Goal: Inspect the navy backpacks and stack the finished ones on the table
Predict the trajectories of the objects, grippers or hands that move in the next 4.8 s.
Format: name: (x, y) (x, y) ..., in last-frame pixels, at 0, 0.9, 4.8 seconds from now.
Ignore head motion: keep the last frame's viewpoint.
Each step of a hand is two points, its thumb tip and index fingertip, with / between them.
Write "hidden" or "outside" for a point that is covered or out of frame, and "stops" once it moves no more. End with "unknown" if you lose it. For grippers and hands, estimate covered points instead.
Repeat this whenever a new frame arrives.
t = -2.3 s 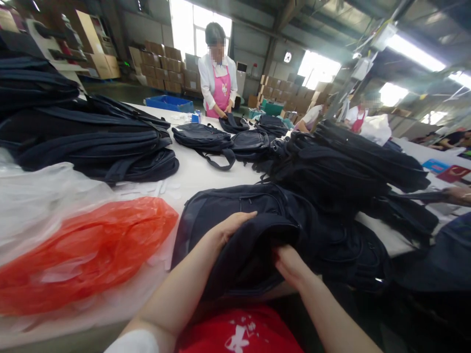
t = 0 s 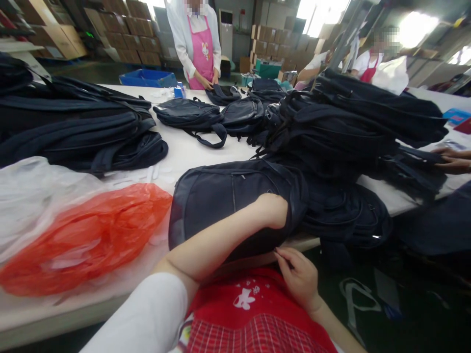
navy backpack: (235, 206) (247, 190) hidden
left hand: (290, 216)/(282, 209) (292, 170)/(283, 181) (221, 140)/(217, 144)
right hand: (281, 257)/(276, 251) (263, 245)/(257, 240) (266, 179)/(266, 182)

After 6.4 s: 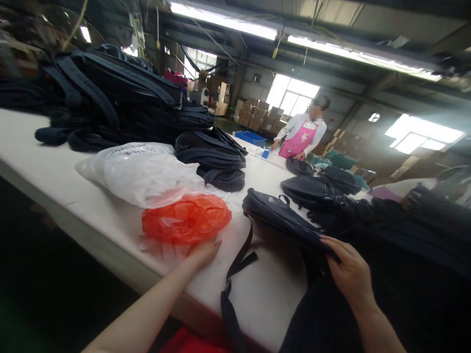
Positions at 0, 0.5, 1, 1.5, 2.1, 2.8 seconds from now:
navy backpack: (291, 226) (313, 252) (342, 273) (344, 287) (338, 286) (338, 284)
left hand: (220, 241)/(216, 233) (257, 250)/(257, 234) (305, 287)/(299, 283) (313, 311)/(307, 314) (312, 317)/(304, 317) (312, 317)/(303, 316)
right hand: (328, 253)/(321, 242) (380, 301)/(369, 288) (402, 331)/(395, 309) (317, 341)/(314, 336) (312, 342)/(311, 345) (297, 341)/(299, 342)

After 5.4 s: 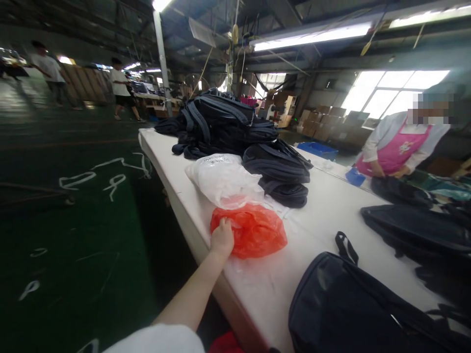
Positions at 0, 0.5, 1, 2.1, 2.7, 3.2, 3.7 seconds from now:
navy backpack: (368, 314) (368, 314) (368, 314) outside outside outside outside
white tissue sheet: hidden (254, 225) outside hidden hidden outside outside
left hand: (229, 230)/(230, 222) (249, 226)/(250, 226) outside outside outside outside outside/(403, 346)

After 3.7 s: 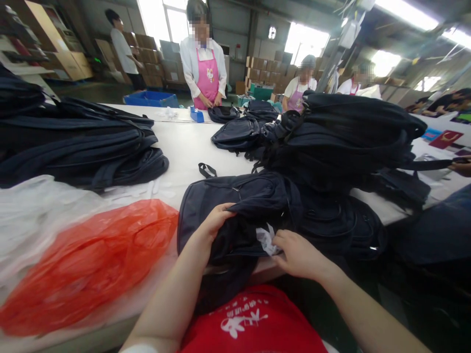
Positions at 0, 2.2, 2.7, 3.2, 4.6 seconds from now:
navy backpack: (237, 211) (229, 215) (238, 214) (244, 220) (239, 217)
left hand: (238, 215)/(240, 206) (246, 247)/(254, 240) (248, 234)/(252, 227) (291, 268)/(302, 260) (298, 216)/(299, 221)

